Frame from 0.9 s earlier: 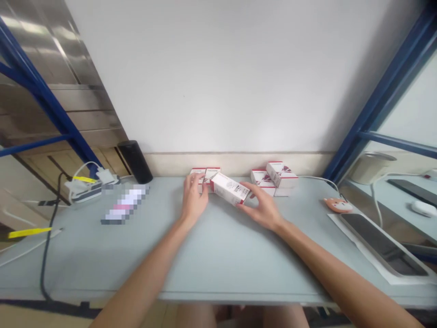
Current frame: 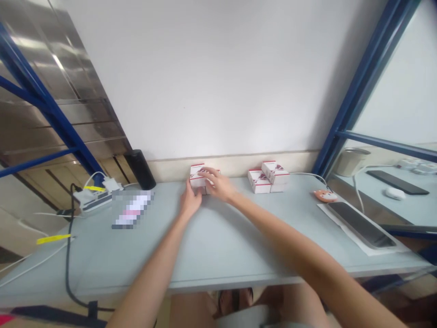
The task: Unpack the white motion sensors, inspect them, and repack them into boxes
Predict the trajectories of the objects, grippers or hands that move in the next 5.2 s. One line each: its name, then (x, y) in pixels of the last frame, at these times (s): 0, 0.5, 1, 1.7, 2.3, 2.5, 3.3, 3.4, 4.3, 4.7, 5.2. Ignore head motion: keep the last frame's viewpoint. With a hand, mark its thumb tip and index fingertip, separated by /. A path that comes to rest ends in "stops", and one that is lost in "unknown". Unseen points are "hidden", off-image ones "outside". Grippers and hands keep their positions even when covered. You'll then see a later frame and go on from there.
white and red product box: (259, 181) (253, 177) (250, 179) (250, 178) (251, 177) (248, 176) (249, 182) (249, 182) (260, 187) (259, 191) (253, 185)
left hand: (202, 187)/(191, 177) (196, 183)/(190, 178) (197, 182)/(192, 180) (197, 183)/(193, 182) (197, 187)/(196, 177) (210, 191)/(213, 187) (246, 195)/(247, 184) (245, 196)/(250, 187) (251, 203)/(265, 196) (250, 209)/(264, 196) (253, 202)/(260, 186)
right hand: (209, 182)/(201, 175) (251, 192)/(246, 185) (251, 190)/(251, 179) (251, 190)/(251, 179) (251, 183)/(254, 176) (254, 177)/(250, 179) (254, 179)/(250, 178) (256, 179)/(251, 178) (266, 168)/(264, 183) (255, 172)/(257, 182) (263, 169)/(258, 172)

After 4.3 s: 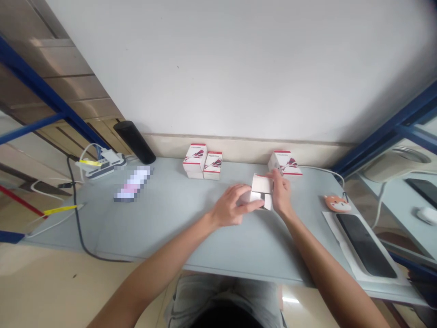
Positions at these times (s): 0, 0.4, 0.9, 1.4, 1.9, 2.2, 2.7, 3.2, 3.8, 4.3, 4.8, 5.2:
white and red product box: (258, 194) (255, 199) (249, 192) (243, 188) (238, 187) (239, 188) (239, 186) (240, 184) stops
left hand: (245, 204)/(261, 204) (243, 209)/(260, 203) (248, 204)/(258, 193) (247, 198)/(250, 185) (241, 196)/(240, 179) (242, 196)/(237, 182) (244, 193)/(238, 181) (243, 190)/(240, 182) (239, 190)/(243, 182) (240, 192)/(247, 184) (239, 192)/(244, 181) (239, 191)/(243, 181)
right hand: (272, 170)/(265, 183) (256, 174)/(257, 183) (267, 173)/(261, 172) (262, 177)/(257, 173) (252, 185)/(246, 179) (250, 186)/(247, 184) (274, 174)/(273, 173) (257, 179)/(255, 174) (251, 185)/(247, 178) (251, 184)/(250, 183) (246, 191)/(246, 182) (248, 191)/(245, 182)

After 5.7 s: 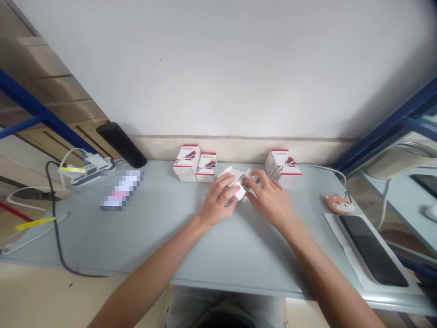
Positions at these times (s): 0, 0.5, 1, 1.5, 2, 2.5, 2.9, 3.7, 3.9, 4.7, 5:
white and red product box: (234, 186) (231, 185) (221, 182) (219, 187) (220, 192) (223, 194) (226, 195) (228, 197) (230, 197) (239, 191) (240, 191)
left hand: (234, 195)/(241, 189) (231, 194)/(240, 191) (228, 189)/(229, 180) (229, 189)/(230, 180) (230, 191)/(230, 181) (233, 193)/(233, 183) (234, 196)/(238, 184) (235, 197)/(237, 195) (236, 199)/(241, 199) (234, 195)/(235, 173) (231, 194)/(238, 178)
right hand: (248, 190)/(244, 184) (248, 187)/(248, 184) (249, 184)/(248, 183) (252, 190)/(245, 188) (252, 192)/(245, 189) (251, 192)/(245, 189) (253, 191)/(246, 184) (251, 187)/(245, 181) (248, 184)/(246, 180) (257, 175)/(255, 174) (279, 167)/(274, 165)

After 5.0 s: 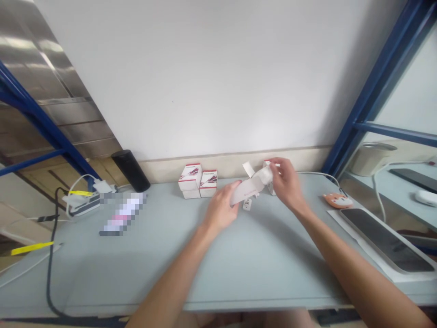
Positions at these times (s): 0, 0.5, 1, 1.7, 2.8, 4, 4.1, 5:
white and red product box: (243, 190) (233, 190) (226, 192) stops
white motion sensor: (262, 178) (273, 167) (251, 182) (253, 195) (258, 205) (244, 207) (243, 207) (240, 205)
clear plastic bag: (265, 175) (276, 167) (254, 180) (255, 185) (271, 181) (251, 174) stops
left hand: (236, 200)/(239, 182) (235, 199)/(231, 186) (247, 192)/(242, 185) (244, 193)/(257, 195) (256, 212)/(256, 200) (235, 201)/(250, 203) (234, 200)/(250, 203) (232, 198)/(247, 201)
right hand: (272, 164)/(269, 165) (288, 160)/(291, 164) (266, 167)/(266, 173) (263, 168)/(265, 175) (297, 152)/(296, 158) (258, 179)/(254, 173) (257, 179)/(252, 176) (247, 181)/(243, 189)

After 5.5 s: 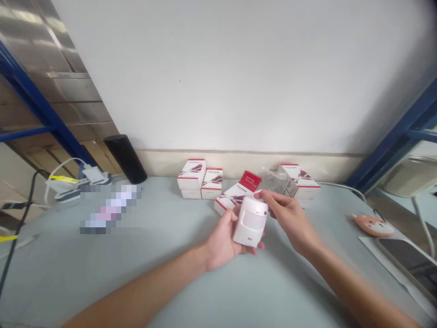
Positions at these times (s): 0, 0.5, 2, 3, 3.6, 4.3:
white motion sensor: (251, 222) (259, 232) stops
left hand: (243, 217)/(255, 206) (248, 216)/(270, 239) (246, 221)/(264, 226) stops
right hand: (261, 191)/(254, 199) (302, 169)/(291, 178) (322, 168)/(322, 169) (322, 165)/(321, 169) (320, 166)/(319, 170) (318, 166)/(317, 171)

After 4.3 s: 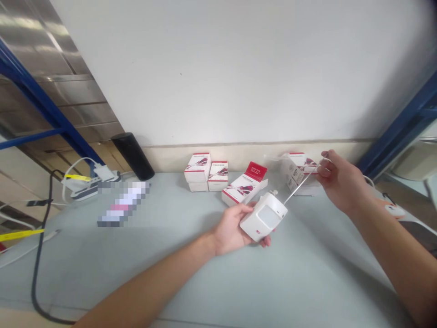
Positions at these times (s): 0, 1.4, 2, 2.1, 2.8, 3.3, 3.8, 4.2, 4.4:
white motion sensor: (264, 217) (263, 216) (256, 211) (255, 210) stops
left hand: (254, 208)/(270, 211) (255, 208)/(270, 211) (247, 202)/(262, 199) (246, 201)/(260, 198) (249, 201)/(259, 198) (249, 200)/(258, 197) (247, 201)/(256, 197) stops
right hand: (324, 150)/(323, 155) (324, 151)/(325, 155) (281, 178)/(287, 186) (274, 185)/(281, 194) (271, 193)/(279, 202) (270, 191)/(275, 200) (270, 191)/(270, 197) (270, 190)/(263, 177) (270, 190)/(262, 181)

